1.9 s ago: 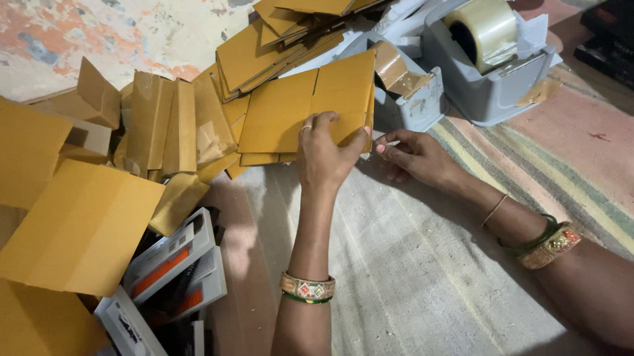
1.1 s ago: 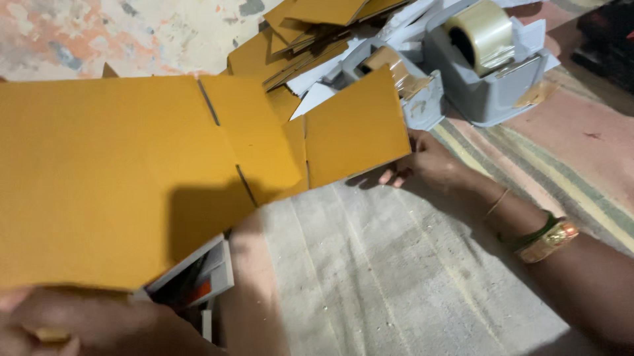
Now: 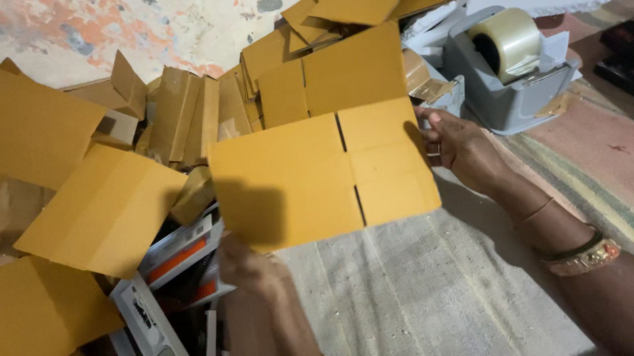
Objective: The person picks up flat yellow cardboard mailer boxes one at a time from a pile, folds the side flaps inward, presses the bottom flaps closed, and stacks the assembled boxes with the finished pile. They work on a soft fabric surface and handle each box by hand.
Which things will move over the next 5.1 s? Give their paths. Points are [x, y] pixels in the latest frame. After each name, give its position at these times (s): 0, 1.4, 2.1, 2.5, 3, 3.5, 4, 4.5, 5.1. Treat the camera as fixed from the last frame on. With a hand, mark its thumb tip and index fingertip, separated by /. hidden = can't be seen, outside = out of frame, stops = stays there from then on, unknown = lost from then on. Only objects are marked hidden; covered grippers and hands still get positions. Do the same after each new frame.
yellow cardboard box: [325, 176] [370, 184] [370, 183] [360, 192] [362, 216] [364, 220] [372, 229] [370, 235] [362, 217]
left hand: [235, 233]/[248, 235] [241, 241]/[260, 210] [281, 221]/[281, 203] [287, 217]/[274, 208] [269, 230]/[278, 221] [303, 245]/[313, 236] [327, 239]/[317, 238] [313, 262]/[291, 251] [268, 253]/[254, 229]
right hand: [429, 121]/[414, 108] [500, 100]/[452, 98] [443, 137]/[449, 98] [423, 152]/[464, 89] [395, 192]/[387, 177] [396, 223]/[398, 194] [390, 244]/[403, 228] [395, 246]/[405, 235] [463, 201]/[472, 202]

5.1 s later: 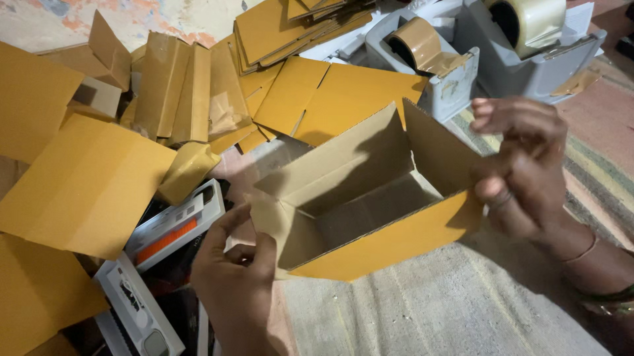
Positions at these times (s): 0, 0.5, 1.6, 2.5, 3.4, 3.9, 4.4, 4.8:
yellow cardboard box: [367, 198] [380, 196] [394, 200] [391, 196] [398, 203] [398, 204] stops
left hand: [264, 235]/[248, 209] [318, 236]/[281, 188] [359, 260]/[359, 228] [327, 224]/[279, 170] [328, 233]/[310, 217] [323, 224]/[315, 227] [325, 227]/[314, 216] [324, 236]/[316, 223]
right hand: [481, 181]/[487, 182] [548, 144]/[485, 126] [470, 195]/[439, 198] [450, 158]/[444, 79] [436, 177]/[436, 152] [439, 161]/[435, 163] [436, 167]/[413, 153] [447, 165]/[411, 162]

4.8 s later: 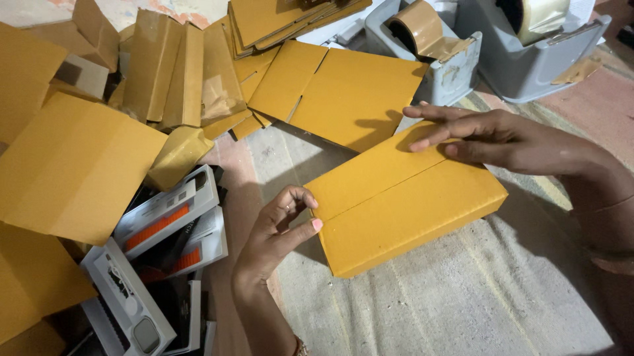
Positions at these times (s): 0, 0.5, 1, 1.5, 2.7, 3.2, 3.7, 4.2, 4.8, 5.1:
left hand: [320, 223]/[312, 210] [317, 222]/[311, 210] [317, 221]/[312, 211] [392, 214]/[369, 193] [439, 253]/[387, 169] [446, 259]/[398, 166] [445, 264]/[394, 165] [439, 266]/[390, 165] [436, 260]/[406, 161] [435, 262]/[408, 164]
right hand: [447, 151]/[410, 148] [462, 138]/[423, 150] [470, 153]/[415, 141] [460, 155]/[426, 160] [436, 185]/[421, 174] [445, 173]/[450, 165] [447, 164]/[451, 152] [452, 156]/[458, 153] [429, 194]/[423, 174] [428, 190]/[425, 170]

